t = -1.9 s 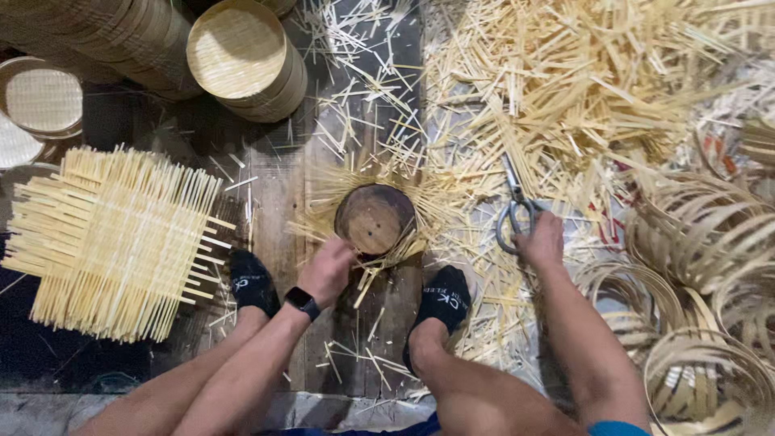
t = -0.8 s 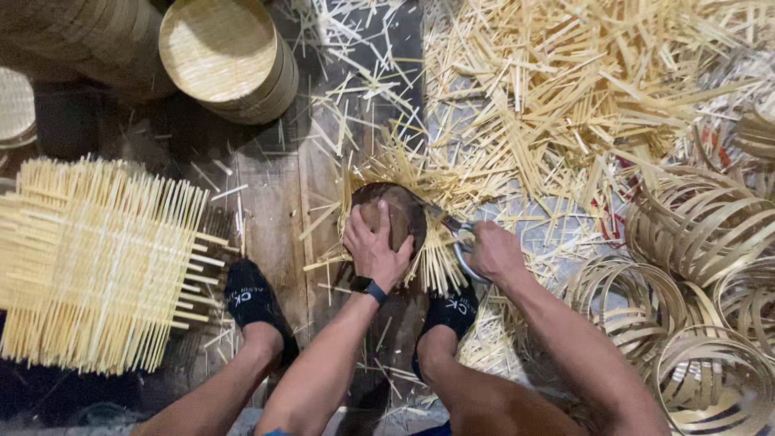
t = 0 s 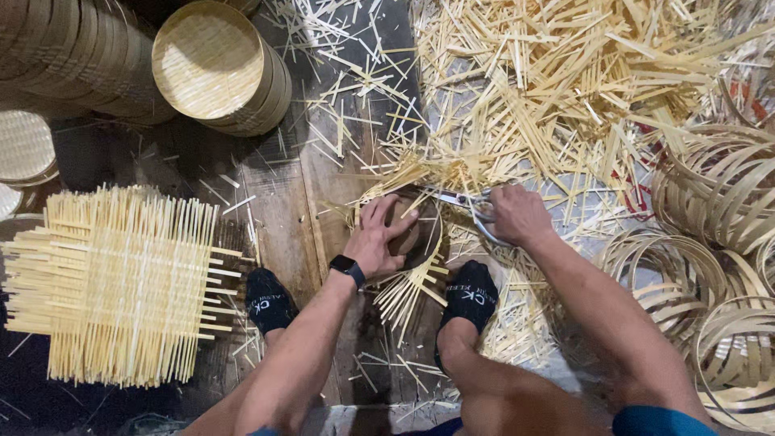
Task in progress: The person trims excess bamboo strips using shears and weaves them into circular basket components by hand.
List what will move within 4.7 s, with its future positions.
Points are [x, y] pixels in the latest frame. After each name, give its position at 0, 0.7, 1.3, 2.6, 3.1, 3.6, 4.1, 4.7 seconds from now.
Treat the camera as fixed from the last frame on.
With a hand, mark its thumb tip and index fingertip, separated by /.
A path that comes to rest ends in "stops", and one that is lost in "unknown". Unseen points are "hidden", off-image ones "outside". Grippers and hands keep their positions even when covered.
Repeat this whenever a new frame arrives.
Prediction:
metal shears: [466, 202] [444, 198] [441, 204] [463, 209] [523, 163] [522, 180] stops
round dark wooden mold: [402, 226] [395, 220] [392, 230] [385, 231] [399, 240] [399, 240] [395, 248] [385, 246]
round woven bamboo tray: [401, 230] [393, 225] [391, 232] [386, 234] [393, 235] [403, 251] [397, 248] [388, 245]
left hand: [399, 262]/[418, 219] [415, 240]/[394, 203] [422, 245]/[401, 210] [398, 274]/[412, 224] [389, 210]/[378, 186] [416, 206]/[404, 203] [360, 240]/[361, 239] [368, 263]/[376, 265]
right hand: [480, 212]/[496, 199] [457, 220]/[477, 204] [462, 215]/[467, 197] [475, 221]/[476, 207] [511, 184]/[545, 176] [434, 237]/[441, 242] [439, 249]/[441, 252] [430, 260]/[434, 265]

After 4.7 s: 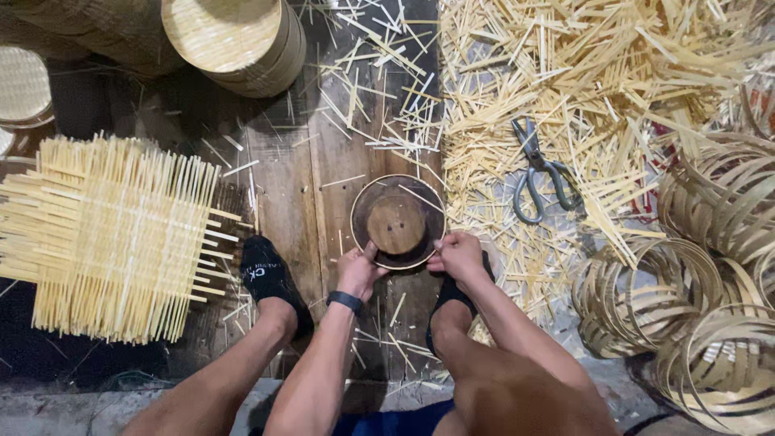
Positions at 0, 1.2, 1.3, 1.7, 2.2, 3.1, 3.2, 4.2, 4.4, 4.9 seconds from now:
round dark wooden mold: [397, 222] [430, 221] [408, 208] [393, 187] [393, 187] hidden hidden hidden hidden hidden
round woven bamboo tray: [397, 223] [364, 139] [332, 83] outside [233, 6] stops
woven bamboo mat: [116, 239] [116, 239] [116, 239] [116, 239] [116, 239] [389, 181] [392, 182] [402, 170] stops
thin bamboo ring: hidden hidden hidden hidden hidden hidden hidden hidden outside [526, 189]
left hand: [373, 241]/[381, 244] [371, 203]/[378, 181] [337, 161]/[342, 135] [249, 71]/[256, 50] [212, 206]/[194, 167] [403, 268]/[431, 246] [401, 266]/[405, 224] [392, 210]/[363, 177] [392, 198]/[365, 164] [428, 138]/[462, 146]
right hand: [436, 243]/[438, 249] [462, 239]/[454, 234] [451, 231]/[440, 232] [452, 229]/[441, 234] [451, 222]/[442, 229] [466, 208]/[467, 200] [464, 213]/[471, 208] [673, 268]/[718, 266] [705, 356]/[719, 364] [563, 287]/[557, 275]

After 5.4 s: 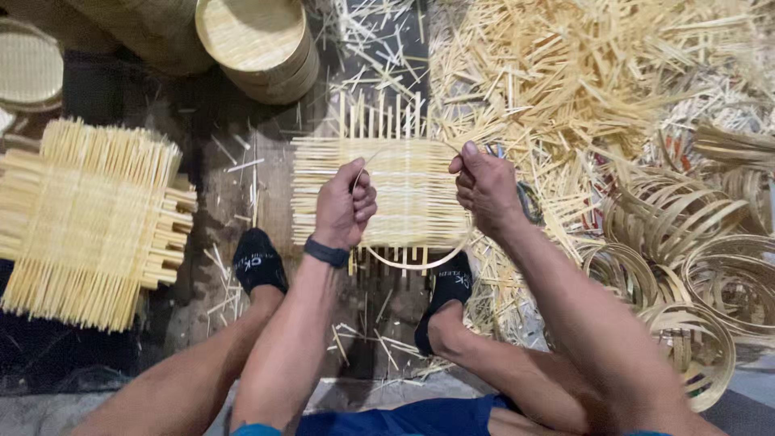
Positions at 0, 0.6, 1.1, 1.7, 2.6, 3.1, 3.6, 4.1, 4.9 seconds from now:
metal shears: [526, 196] [526, 196] [526, 196] [526, 196] [526, 196] [526, 196] [495, 188] [466, 236] [440, 195]
round dark wooden mold: hidden hidden hidden hidden hidden [405, 149] [377, 195] [386, 184] [399, 197]
woven bamboo mat: [387, 191] [387, 191] [380, 189] [380, 182] [385, 199] [397, 144] [381, 194] [390, 183] [399, 197]
thin bamboo ring: [414, 203] [380, 195] [380, 195] [384, 200] [384, 204] hidden hidden hidden hidden
left hand: [358, 161]/[361, 180] [333, 190]/[330, 181] [334, 191]/[329, 187] [362, 167]/[357, 152] [384, 153]/[379, 151] [401, 174]/[407, 173] [406, 200]/[366, 165] [417, 191]/[379, 155] [420, 218]/[411, 171]
right hand: [468, 143]/[455, 170] [421, 190]/[426, 183] [424, 191]/[429, 185] [372, 231]/[385, 177] [407, 159]/[407, 180] [561, 198]/[571, 210] [493, 221]/[500, 208] [461, 246]/[476, 236] [458, 205]/[478, 199]

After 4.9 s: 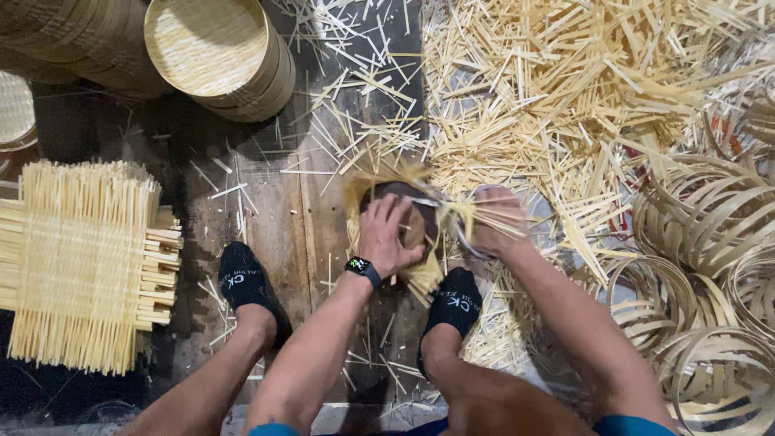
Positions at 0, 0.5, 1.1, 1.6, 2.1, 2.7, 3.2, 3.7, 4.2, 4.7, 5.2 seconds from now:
metal shears: [446, 211] [456, 202] [465, 213] [454, 205] [432, 200] [450, 199] [462, 208] [571, 274] [592, 124] [518, 174] [518, 174]
round dark wooden mold: [397, 220] [403, 227] [402, 227] [396, 226] [388, 228] [394, 230] [386, 232] [402, 230] [402, 230] [402, 230] [410, 249]
woven bamboo mat: [395, 224] [393, 229] [391, 231] [391, 229] [385, 231] [391, 235] [382, 239] [384, 233] [389, 236] [403, 249] [404, 247]
left hand: [419, 246]/[405, 196] [414, 257]/[425, 228] [428, 249]/[379, 213] [408, 261]/[398, 201] [401, 255]/[375, 195] [411, 262]/[403, 215] [388, 274]/[410, 228] [363, 208]/[330, 186] [383, 211]/[375, 193] [409, 200]/[406, 197] [367, 238]/[366, 233]
right hand: [465, 223]/[489, 215] [476, 207]/[482, 197] [478, 230]/[486, 200] [469, 209]/[478, 191] [473, 208]/[480, 199] [471, 204]/[473, 199] [469, 210]/[479, 206] [551, 285]/[566, 294] [574, 142]/[606, 160] [436, 229]/[441, 230] [445, 248]/[444, 251]

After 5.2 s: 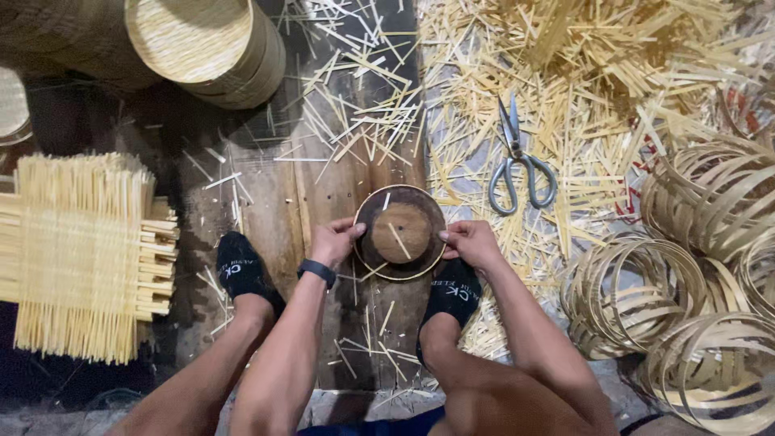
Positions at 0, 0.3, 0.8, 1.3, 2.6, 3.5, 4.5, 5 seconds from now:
round dark wooden mold: [401, 231] [399, 232] [389, 218] [412, 244] [347, 226] [347, 226] hidden hidden
woven bamboo mat: [401, 233] [402, 232] [391, 217] [375, 213] [171, 3] [176, 33] stops
woven bamboo mat: [79, 257] [79, 257] [79, 257] [79, 257] [79, 257] [75, 238] [325, 197] [362, 205]
left hand: [364, 224]/[363, 219] [363, 220]/[359, 219] [364, 243]/[362, 249] [339, 199]/[346, 218] [214, 83]/[221, 67] [171, 259]/[148, 232] [360, 267]/[373, 259] [350, 239]/[321, 209]
right hand: [442, 233]/[442, 236] [447, 228]/[445, 232] [432, 230]/[438, 227] [431, 252]/[440, 211] [450, 239]/[440, 248] [416, 244]/[408, 249] [460, 218]/[430, 217] [430, 231]/[454, 207]

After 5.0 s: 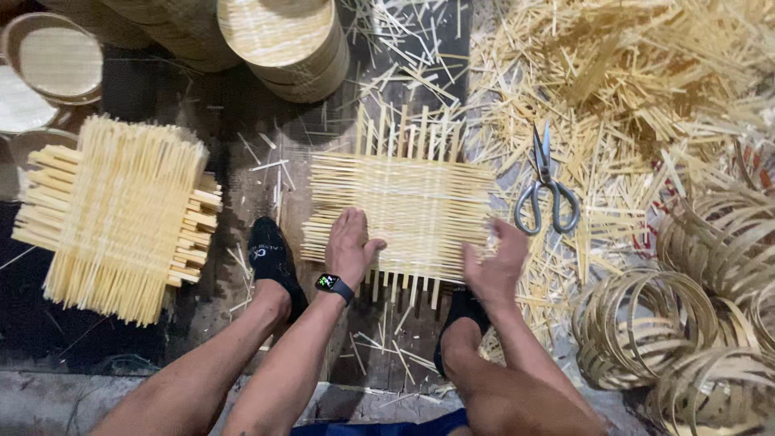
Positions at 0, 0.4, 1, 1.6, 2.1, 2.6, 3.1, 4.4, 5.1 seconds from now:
woven bamboo mat: [400, 212] [405, 213] [398, 208] [398, 208] [398, 208] [398, 208] [408, 208] [415, 200] [406, 224]
thin bamboo ring: hidden hidden [750, 401] [485, 226] [427, 221] [403, 217] [407, 220] [414, 220] [405, 228]
left hand: [381, 243]/[358, 210] [389, 248]/[376, 216] [405, 231]/[402, 208] [409, 168]/[426, 179] [373, 184]/[377, 201] [359, 205]/[354, 199] [365, 208]/[357, 202] [416, 180]/[418, 175] [409, 175]/[397, 177]
right hand: [463, 245]/[489, 225] [439, 249]/[458, 225] [706, 400]/[715, 401] [557, 265]/[585, 227] [493, 163]/[477, 186] [447, 211]/[455, 203] [453, 216]/[459, 213] [377, 265]/[386, 226] [429, 179]/[427, 196]

